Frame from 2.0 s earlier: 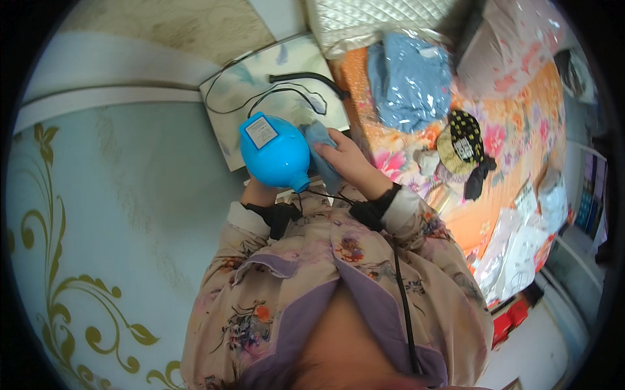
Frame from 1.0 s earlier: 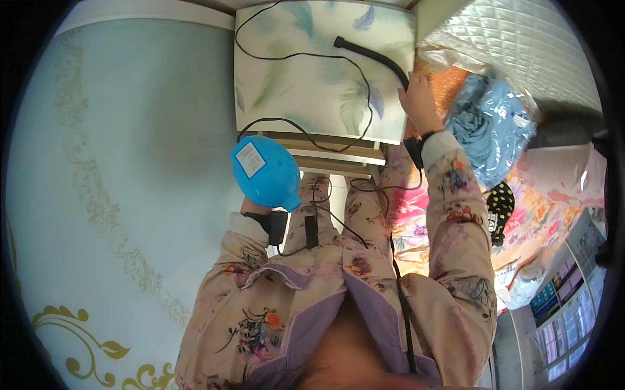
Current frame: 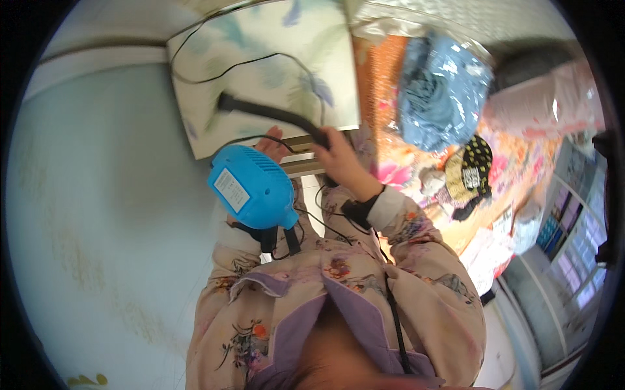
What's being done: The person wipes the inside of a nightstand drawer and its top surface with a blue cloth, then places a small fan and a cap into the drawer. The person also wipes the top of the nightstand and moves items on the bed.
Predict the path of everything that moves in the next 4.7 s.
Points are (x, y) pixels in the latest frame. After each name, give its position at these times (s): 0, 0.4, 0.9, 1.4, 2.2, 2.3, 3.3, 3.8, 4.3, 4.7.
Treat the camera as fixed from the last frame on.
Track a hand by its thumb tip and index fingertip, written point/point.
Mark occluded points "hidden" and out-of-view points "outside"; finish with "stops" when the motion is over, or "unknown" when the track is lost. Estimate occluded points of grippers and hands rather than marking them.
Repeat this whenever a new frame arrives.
blue plastic fan body: (252, 186) (353, 117) (472, 55) (481, 57) stops
blue cleaning cloth: (426, 97) (426, 97) (426, 91) (447, 154) (328, 56) (330, 53) (321, 3) (306, 3) (217, 36) (184, 47)
black curved tube: (283, 116) (462, 107) (483, 113) stops
left hand: (247, 153)/(265, 141) (329, 102)/(342, 81) (468, 51)/(470, 50) (360, 91)/(357, 85) (228, 111)/(222, 110) (222, 116)/(217, 115) (231, 124)/(224, 120) (231, 124)/(225, 120) (238, 123)/(233, 120) (239, 126)/(233, 121)
right hand: (316, 146)/(321, 132) (443, 130)/(447, 131) (419, 111)/(438, 102) (453, 163)/(461, 152) (321, 71)/(323, 50) (326, 69)/(325, 50) (318, 10)/outside (308, 18)/(303, 3) (218, 50)/(204, 42) (190, 59)/(174, 62)

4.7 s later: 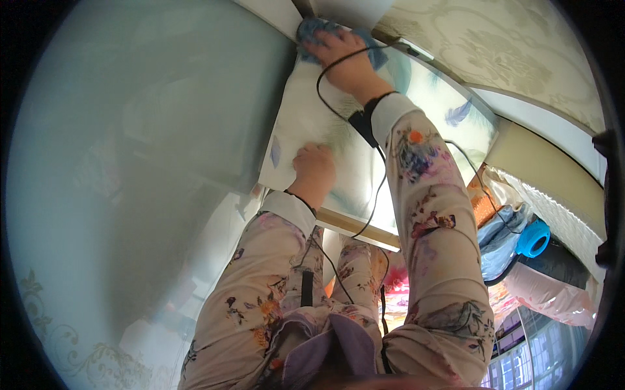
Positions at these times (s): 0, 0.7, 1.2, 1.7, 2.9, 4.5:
blue cleaning cloth: (332, 39) (365, 101) (314, 70) (446, 102) (422, 119) (403, 66)
left hand: (322, 167)/(317, 155) (323, 164)/(317, 155) (324, 161)/(316, 150) (322, 166)/(314, 151) (332, 169)/(306, 142) (329, 170)/(304, 144)
right hand: (328, 60)/(307, 47) (379, 107)/(367, 86) (314, 84)/(297, 70) (460, 103)/(458, 83) (419, 134)/(420, 112) (394, 97)/(391, 78)

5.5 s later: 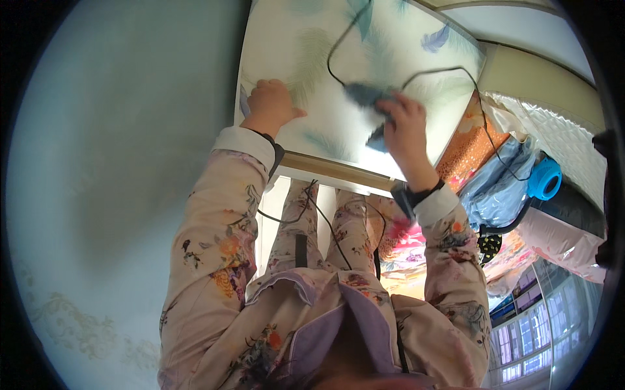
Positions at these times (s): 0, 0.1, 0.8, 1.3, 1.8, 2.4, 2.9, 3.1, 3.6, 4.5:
blue cleaning cloth: (376, 109) (373, 70) (380, 8) (472, 58) (423, 105) (419, 109) (408, 46) (409, 99) (446, 49) (401, 139)
black power cord: (410, 78) (410, 78) (410, 78) (410, 78) (410, 78) (441, 64) (418, 31) (426, 34) (428, 30) (489, 94)
left hand: (302, 114)/(273, 93) (300, 116)/(276, 94) (297, 116)/(273, 95) (297, 115)/(270, 93) (293, 109)/(274, 91) (376, 65)/(371, 58) (384, 33)/(357, 23) (392, 35)/(355, 21) (391, 35)/(350, 20) (395, 32)/(360, 18)
right hand: (390, 125)/(379, 109) (389, 98)/(379, 80) (372, 34)/(369, 13) (471, 78)/(473, 61) (426, 111)/(439, 101) (418, 125)/(428, 115) (397, 63)/(399, 50) (414, 111)/(407, 100) (450, 66)/(445, 53) (407, 162)/(401, 152)

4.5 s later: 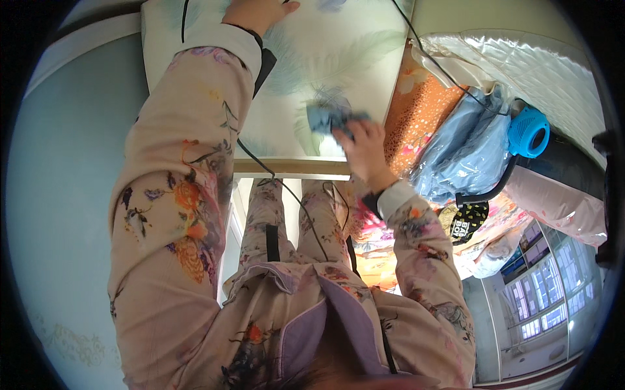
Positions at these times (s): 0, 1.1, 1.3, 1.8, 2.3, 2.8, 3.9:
blue cleaning cloth: (334, 117) (296, 55) (280, 140) (335, 44) (339, 164) (360, 206) (273, 306)
black power cord: (415, 39) (420, 43) (423, 50) (430, 54) (448, 68) (224, 73) (274, 33)
left hand: (294, 4)/(255, 3) (298, 2)/(261, 10) (296, 3)/(261, 7) (289, 3)/(255, 4) outside/(256, 1) (301, 42)/(286, 24) (265, 297)/(270, 280)
right hand: (347, 140)/(336, 132) (297, 83)/(282, 73) (283, 157)/(272, 150) (356, 61)/(339, 45) (343, 180)/(333, 172) (376, 209)/(367, 186) (298, 324)/(301, 320)

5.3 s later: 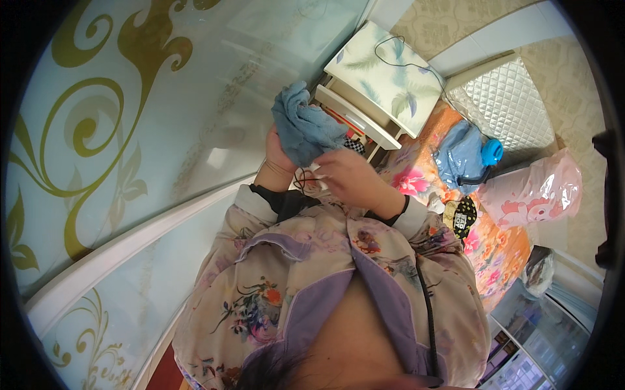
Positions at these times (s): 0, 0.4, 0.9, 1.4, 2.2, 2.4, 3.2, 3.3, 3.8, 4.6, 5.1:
blue cleaning cloth: (305, 127) (313, 126) (358, 133) (375, 120) (400, 96) (376, 84) (407, 92) (385, 80) (366, 33) (361, 38) (355, 49)
left hand: (283, 113)/(303, 101) (294, 108)/(312, 100) (321, 135)/(322, 127) (374, 129)/(375, 122) (357, 99)/(346, 86) (356, 100)/(345, 86) (358, 102)/(346, 89) stops
right hand: (328, 180)/(323, 171) (331, 157)/(335, 135) (369, 126)/(368, 114) (376, 118)/(385, 105) (386, 98)/(401, 88) (367, 93)/(374, 78) (400, 98)/(406, 87) (381, 89)/(383, 75) (367, 35)/(363, 27) (366, 41)/(360, 33) (359, 50)/(352, 45)

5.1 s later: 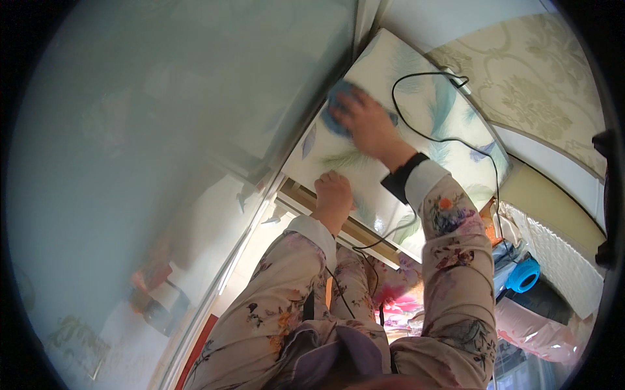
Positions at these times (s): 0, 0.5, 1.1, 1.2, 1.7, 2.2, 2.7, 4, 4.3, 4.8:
blue cleaning cloth: (348, 107) (335, 140) (353, 146) (382, 155) (413, 163) (468, 182) (377, 176) (402, 269) (393, 244) (359, 246)
left hand: (353, 207)/(338, 182) (353, 205)/(336, 180) (349, 203)/(332, 177) (348, 202)/(331, 176) (346, 202)/(330, 176) (346, 202)/(332, 179) (351, 170)/(337, 154) (360, 123)/(347, 97) (366, 122)/(348, 102) (312, 218)/(304, 211)
right hand: (357, 111)/(341, 98) (342, 159)/(327, 145) (355, 158)/(347, 142) (386, 170)/(379, 154) (410, 179)/(415, 156) (459, 185)/(474, 171) (375, 189)/(367, 173) (393, 276)/(410, 263) (381, 254)/(398, 242) (354, 257)/(361, 242)

